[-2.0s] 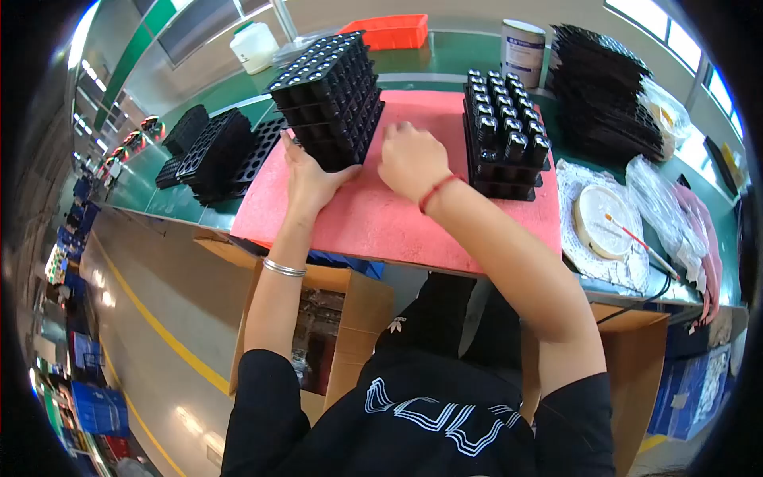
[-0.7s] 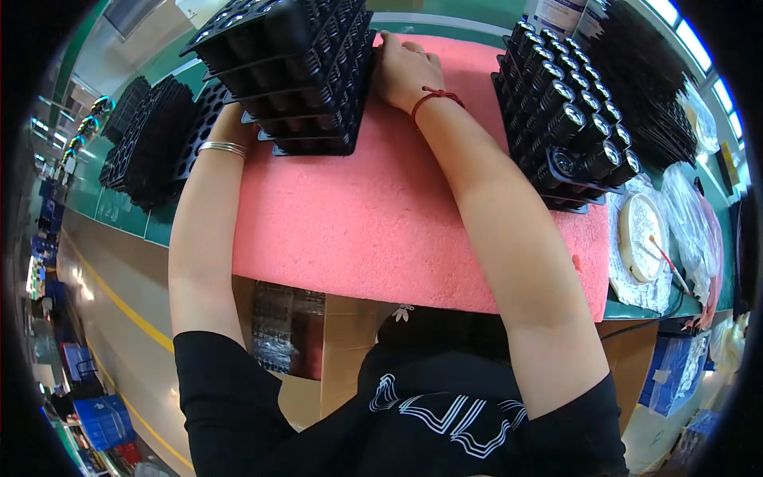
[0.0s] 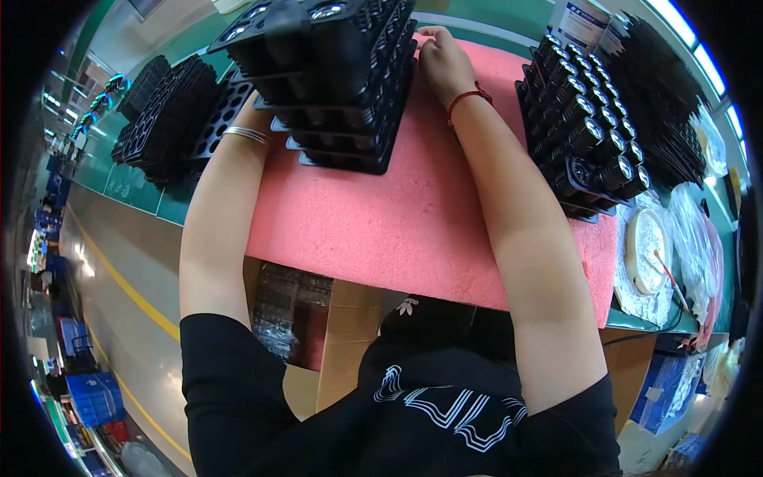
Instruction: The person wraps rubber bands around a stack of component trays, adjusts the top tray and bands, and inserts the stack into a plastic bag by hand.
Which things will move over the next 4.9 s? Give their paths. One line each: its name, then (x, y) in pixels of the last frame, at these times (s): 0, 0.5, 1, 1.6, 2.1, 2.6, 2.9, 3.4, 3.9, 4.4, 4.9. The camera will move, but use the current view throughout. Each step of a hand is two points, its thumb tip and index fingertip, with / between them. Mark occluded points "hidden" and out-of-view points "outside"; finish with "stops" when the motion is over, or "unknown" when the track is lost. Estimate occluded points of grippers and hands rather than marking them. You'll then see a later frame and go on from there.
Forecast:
tall stack of black component trays: (334, 81) (323, 115) (327, 143) (308, 194) (334, 176) (349, 209) (347, 210) (352, 227) stops
yellow rubber band: hidden hidden hidden hidden hidden hidden hidden hidden (617, 296) (532, 423) outside
yellow rubber band: hidden hidden hidden hidden hidden hidden hidden hidden (582, 277) (602, 272) (602, 272)
right hand: (429, 45)/(425, 38) (439, 32)/(428, 29) (441, 31)/(428, 28) (438, 25)/(433, 33) (412, 22)/(396, 45) (473, 41)/(440, 67) (468, 86)/(459, 85) (528, 271)/(513, 246) (618, 263)/(616, 254) (561, 372)/(544, 368) (543, 445)/(529, 475)

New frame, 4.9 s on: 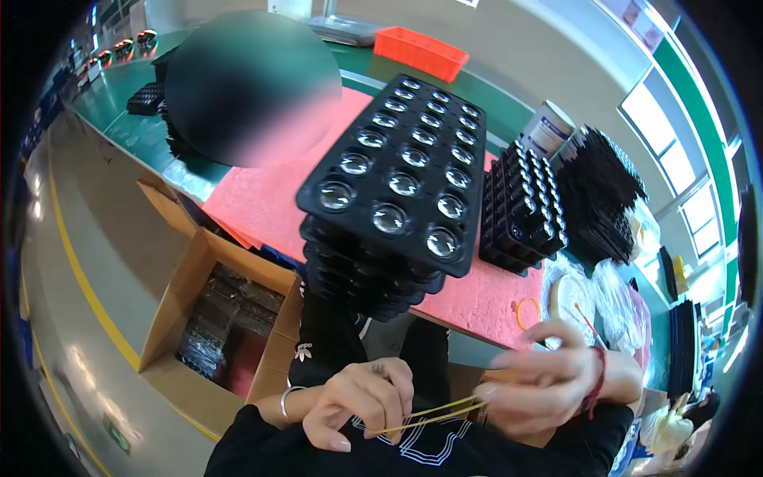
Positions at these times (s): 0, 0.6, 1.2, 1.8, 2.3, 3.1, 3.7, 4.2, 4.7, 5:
tall stack of black component trays: (393, 197) (393, 197) (393, 197) (393, 197) (393, 197) (369, 180) (371, 179) (386, 197) (410, 214) (418, 210)
yellow rubber band: (427, 417) (237, 218) (441, 174) (396, 147) (468, 177) (390, 184) (414, 176) (402, 143) (426, 143) (427, 141)
left hand: (344, 444)/(370, 435) (199, 353)/(224, 336) (358, 302)/(350, 278) (349, 307)/(355, 303) (351, 310)/(364, 315) (345, 303)/(356, 314) (348, 306)/(357, 311) (385, 306)/(389, 333) (348, 370)/(357, 351) (323, 142)/(330, 138)
right hand: (499, 392)/(497, 410) (505, 218)/(354, 105) (484, 219)/(342, 142) (382, 250)/(358, 119) (518, 232)/(529, 227) (412, 302)/(417, 290) (437, 271)/(442, 269) (410, 333)/(437, 285) (429, 315)/(454, 277) (434, 313)/(463, 294)

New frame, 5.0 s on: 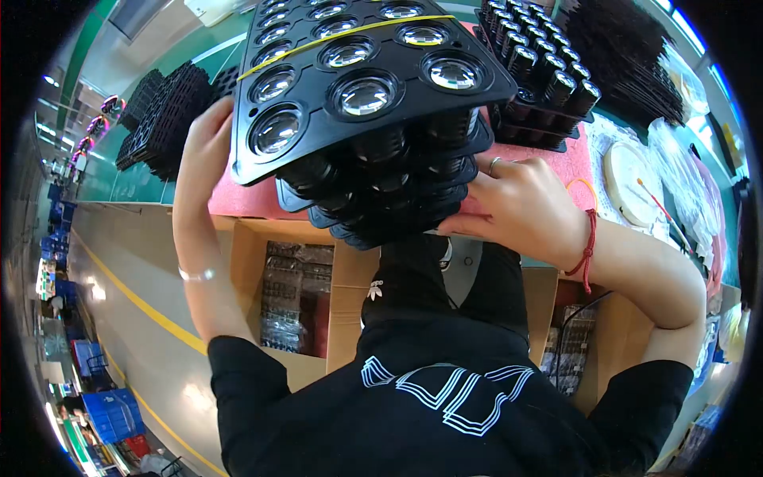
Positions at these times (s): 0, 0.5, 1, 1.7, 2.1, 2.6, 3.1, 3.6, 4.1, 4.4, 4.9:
tall stack of black component trays: (370, 113) (390, 102) (407, 98) (407, 91) (374, 89) (344, 99) (336, 112) (356, 120) (361, 103) (374, 116) (374, 116)
yellow rubber band: (340, 35) (315, 27) (306, 59) (337, 60) (383, 67) (422, 35) (437, 21) outside outside outside outside
yellow rubber band: (581, 193) (581, 193) (581, 193) (581, 193) (581, 193) (581, 193) (581, 193) (580, 197) (579, 201) (557, 244) (453, 378)
left hand: (237, 101)/(249, 92) (333, 35)/(335, 31) (348, 41)/(351, 31) (332, 69)/(337, 51) (275, 146)/(283, 118) (293, 228)/(285, 190) (335, 257)/(308, 209) (430, 266)/(331, 232) (414, 276)/(313, 227) (332, 306)/(280, 271) (458, 382)/(456, 376)
right hand: (447, 231)/(479, 196) (474, 203)/(486, 189) (388, 248)/(419, 248) (413, 229)/(441, 238) (456, 211)/(485, 212) (467, 173)/(496, 168) (463, 160)/(489, 156) (484, 156)/(493, 153) (585, 226)/(593, 216) (575, 245)/(577, 234) (498, 383)/(494, 389)

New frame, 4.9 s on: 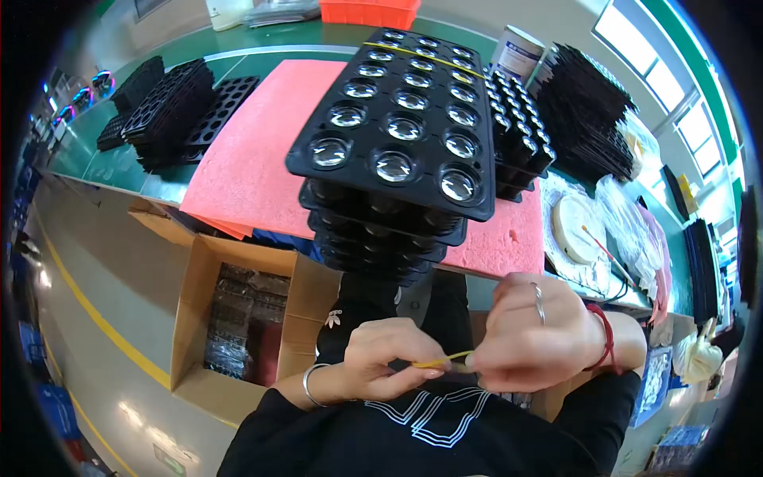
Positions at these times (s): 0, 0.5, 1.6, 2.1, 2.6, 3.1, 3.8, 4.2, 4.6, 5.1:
tall stack of black component trays: (396, 155) (396, 155) (396, 155) (396, 155) (397, 162) (418, 144) (340, 126) (317, 120) stops
yellow rubber band: (424, 56) (424, 56) (424, 56) (424, 56) (445, 65) (468, 77) (393, 59) (372, 77) (386, 79) (386, 79)
yellow rubber band: (444, 359) (539, 319) (469, 112) (449, 104) (459, 113) (485, 134) (321, 96) (278, 97) (288, 99) (288, 99)
clear plastic bag: (627, 233) (627, 233) (627, 233) (627, 233) (627, 233) (627, 233) (625, 224) (624, 227) (678, 186) (537, 257)
left hand: (440, 374)/(440, 366) (469, 411)/(475, 394) (400, 290)/(387, 270) (358, 281)/(371, 268) (326, 292)/(329, 296) (404, 286)/(409, 299) (272, 245)/(282, 274) (252, 213)/(262, 230) (259, 219)/(287, 248) (471, 393)/(500, 371)
right hand: (479, 363)/(480, 363) (577, 246)/(558, 214) (452, 173)/(352, 109) (440, 214)/(391, 138) (360, 146)/(375, 93) (618, 113)/(605, 89) (624, 222)/(636, 215) (638, 220)/(641, 215) (701, 207)/(706, 198) (545, 313)/(549, 307)

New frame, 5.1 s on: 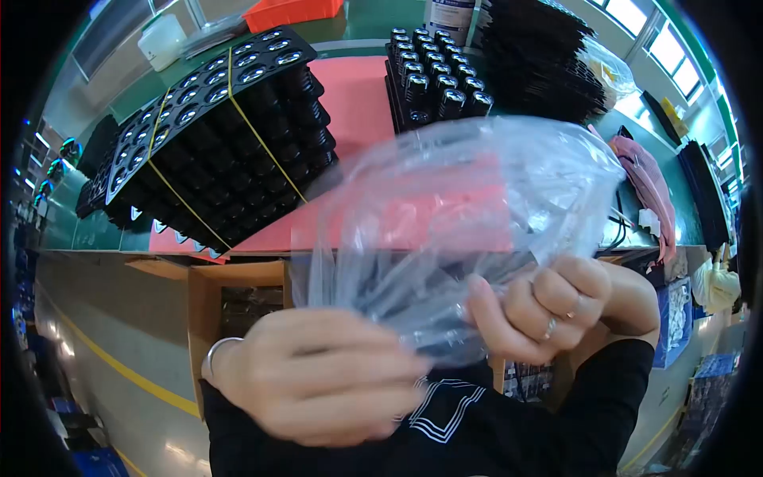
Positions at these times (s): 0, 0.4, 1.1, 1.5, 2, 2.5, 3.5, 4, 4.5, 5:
tall stack of black component trays: (221, 143) (221, 143) (221, 143) (221, 143) (221, 143) (221, 143) (173, 103) (372, 88) (482, 165) (478, 160)
yellow rubber band: (230, 97) (230, 97) (230, 97) (230, 97) (230, 97) (230, 97) outside (735, 194) (595, 237) (625, 229)
yellow rubber band: (149, 160) (149, 160) (149, 160) (149, 160) (149, 160) (149, 160) (88, 96) (454, 64) (480, 201) (544, 194)
clear plastic bag: (465, 227) (487, 226) (437, 181) (436, 210) (410, 194) (386, 207) stops
left hand: (386, 406)/(409, 384) (420, 289)/(414, 238) (426, 248)/(428, 207) (409, 253)/(386, 206) (390, 213)/(383, 193) (113, 254)/(92, 223) (53, 212)/(78, 174) (108, 265)/(134, 191) (284, 211)/(344, 120) (316, 200)/(326, 128)
right hand: (485, 296)/(483, 291) (485, 310)/(496, 297) (471, 236)/(468, 198) (506, 243)/(499, 185) (469, 214)/(446, 165) (319, 7)/(302, 20) outside (701, 144)/(670, 85) (621, 224)/(592, 187) (623, 228)/(599, 199)

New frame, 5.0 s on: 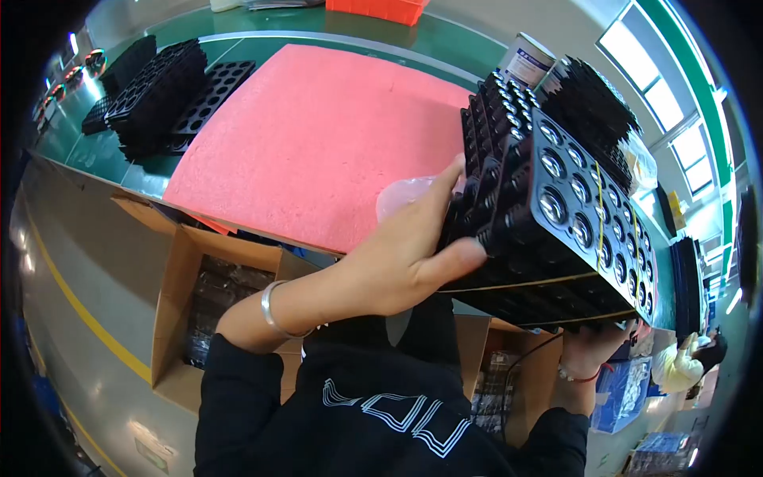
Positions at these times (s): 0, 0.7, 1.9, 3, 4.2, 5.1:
tall stack of black component trays: (546, 227) (541, 230) (549, 227) (554, 242) (560, 233) (566, 239)
yellow rubber band: (635, 308) (647, 304) (638, 298) (607, 225) (574, 180) (599, 218)
yellow rubber band: (597, 272) (616, 263) (589, 247) (524, 211) (532, 214) (552, 219)
clear plastic bag: (405, 197) (419, 211) (436, 254) (490, 322) (499, 324) (521, 335)
left hand: (474, 232)/(458, 156) (412, 290)/(402, 259) (500, 147)/(488, 160) (489, 364)/(502, 353) (557, 377)/(562, 335) (540, 387)/(547, 377)
right hand: (627, 306)/(613, 279) (637, 306)/(619, 276) (641, 306)/(628, 281) (647, 278)/(651, 247) (662, 253)/(650, 222) (656, 265)/(645, 241)

